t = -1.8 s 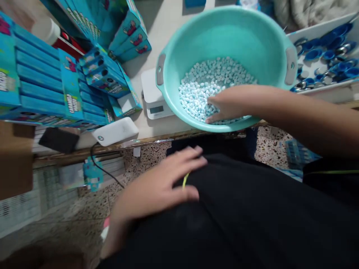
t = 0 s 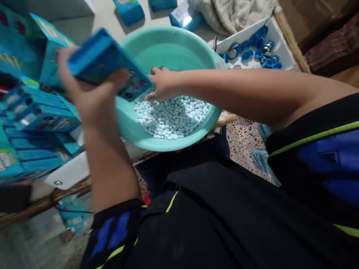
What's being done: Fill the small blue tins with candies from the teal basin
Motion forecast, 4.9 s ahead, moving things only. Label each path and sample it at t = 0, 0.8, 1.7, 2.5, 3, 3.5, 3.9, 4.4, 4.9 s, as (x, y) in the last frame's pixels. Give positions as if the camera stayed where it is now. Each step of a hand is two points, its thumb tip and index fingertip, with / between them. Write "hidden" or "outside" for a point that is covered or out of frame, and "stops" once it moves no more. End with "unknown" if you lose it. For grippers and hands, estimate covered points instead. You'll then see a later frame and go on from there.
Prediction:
small blue candy tin: (109, 66) (138, 82) (145, 81) (132, 74) (130, 79) (145, 85) (151, 91) (149, 96) (152, 95)
handful of pale blue candies: hidden hidden hidden hidden hidden (160, 116) (133, 34) (134, 66) (130, 65)
left hand: (122, 80)/(82, 50) (143, 87)/(122, 72) (143, 86)/(126, 66) (124, 80)/(106, 55) (126, 87)/(112, 57) (138, 93)/(136, 71) (140, 103)/(144, 77) (145, 104)/(148, 80) (149, 101)/(147, 75)
right hand: (146, 102)/(149, 82) (170, 132)/(174, 127) (152, 141)/(166, 123) (168, 130)/(137, 108) (176, 137)/(157, 135) (161, 128)/(156, 125) (97, 21)/(128, 35) (114, 32)/(139, 46) (103, 20)/(142, 63)

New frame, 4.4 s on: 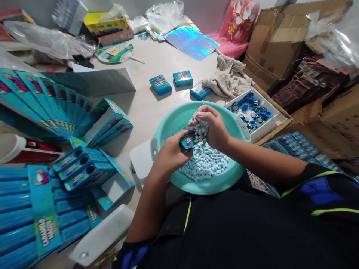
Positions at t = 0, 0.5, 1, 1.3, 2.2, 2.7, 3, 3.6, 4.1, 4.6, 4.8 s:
small blue candy tin: (188, 141) (192, 140) (187, 136) (177, 136) (175, 125) (174, 129) (178, 129) (181, 138) (190, 143) (192, 140) (187, 139)
handful of pale blue candies: (200, 129) (201, 129) hidden hidden hidden hidden hidden (206, 120) (205, 130) (204, 133) hidden
left hand: (192, 150)/(194, 132) (198, 147)/(196, 130) (193, 143)/(189, 128) (190, 139)/(180, 127) (188, 128)/(168, 111) (186, 133)/(174, 120) (188, 135)/(178, 122) (191, 142)/(184, 131) (196, 149)/(196, 134) (197, 146)/(197, 134) (193, 142)/(193, 134)
right hand: (196, 115)/(201, 117) (197, 112)/(203, 126) (196, 119)/(189, 123) (189, 129)/(184, 132) (192, 113)/(193, 107) (199, 174)/(197, 152) (198, 172)/(201, 164) (196, 124)/(198, 124) (203, 115)/(202, 119) (207, 119)/(201, 127) (201, 123)/(197, 126)

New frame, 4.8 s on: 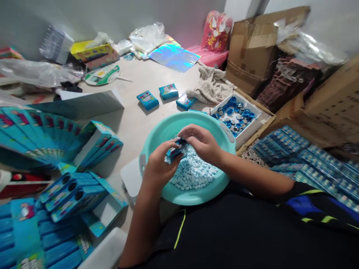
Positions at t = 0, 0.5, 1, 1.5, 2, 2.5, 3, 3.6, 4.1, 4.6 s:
small blue candy tin: (175, 152) (176, 149) (177, 156) (164, 144) (166, 145) (177, 149) (179, 155) (170, 153) (174, 149) (176, 153)
left hand: (182, 154)/(180, 145) (180, 153)/(180, 146) (184, 157)/(182, 152) (170, 149)/(163, 142) (171, 150)/(166, 142) (180, 157)/(178, 141) (186, 161)/(184, 144) (180, 155)/(167, 147) (183, 156)/(168, 148) (182, 158)/(171, 151)
right hand: (185, 136)/(181, 138) (182, 139)/(180, 142) (182, 145)/(182, 146) (182, 192)/(179, 172) (184, 193)/(188, 183) (181, 133)/(185, 139) (184, 127)/(182, 136) (176, 152)/(170, 151) (183, 143)/(183, 145) (185, 146)/(182, 148)

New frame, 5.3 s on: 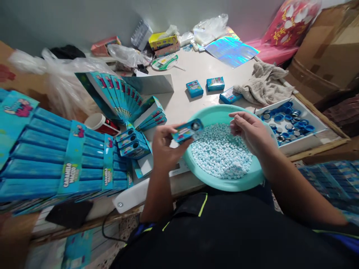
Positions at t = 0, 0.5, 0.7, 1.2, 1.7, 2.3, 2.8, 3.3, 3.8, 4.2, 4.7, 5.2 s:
small blue candy tin: (188, 131) (161, 145) (167, 145) (167, 147) (167, 147) (187, 134) (206, 135) (209, 140) (211, 140) (191, 132) (164, 145) (166, 144)
left hand: (194, 142)/(177, 134) (165, 148)/(150, 145) (171, 150)/(160, 142) (122, 153)/(112, 150) (139, 152)/(128, 146) (188, 143)/(181, 130) (208, 141)/(204, 129) (212, 148)/(211, 135) (212, 148)/(210, 134) (193, 140)/(183, 126) (166, 149)/(159, 140) (128, 139)/(122, 133)
right hand: (233, 118)/(229, 118) (225, 169)/(221, 160) (227, 173)/(222, 166) (227, 165)/(226, 166) (225, 161)/(223, 161) (224, 172)/(225, 165) (220, 159)/(221, 161) (219, 139)/(218, 135) (226, 141)/(217, 137) (229, 149)/(222, 148) (227, 171)/(218, 163) (229, 167)/(224, 166)

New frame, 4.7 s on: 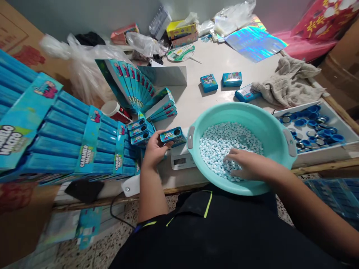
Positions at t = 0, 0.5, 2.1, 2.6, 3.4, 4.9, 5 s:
small blue candy tin: (172, 137) (175, 137) (165, 128) (185, 124) (182, 127) (176, 134) (176, 134)
left hand: (175, 142)/(168, 132) (139, 128)/(134, 122) (176, 130)/(164, 121) (185, 132)/(199, 124) (183, 132)/(181, 119) (234, 159)/(241, 156) (239, 170)/(242, 168)
right hand: (234, 172)/(225, 162) (236, 168)/(231, 166) (236, 149)/(232, 150) (236, 154)/(230, 153) (236, 154)/(230, 153) (240, 149)/(238, 152) (241, 147)/(239, 149)

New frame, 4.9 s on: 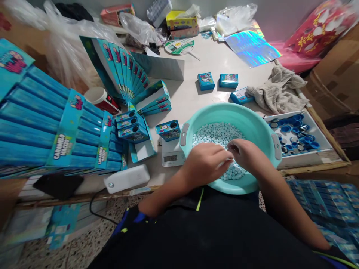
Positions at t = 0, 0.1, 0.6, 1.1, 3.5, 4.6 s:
left hand: (225, 159)/(232, 156) (229, 169)/(231, 167) unknown

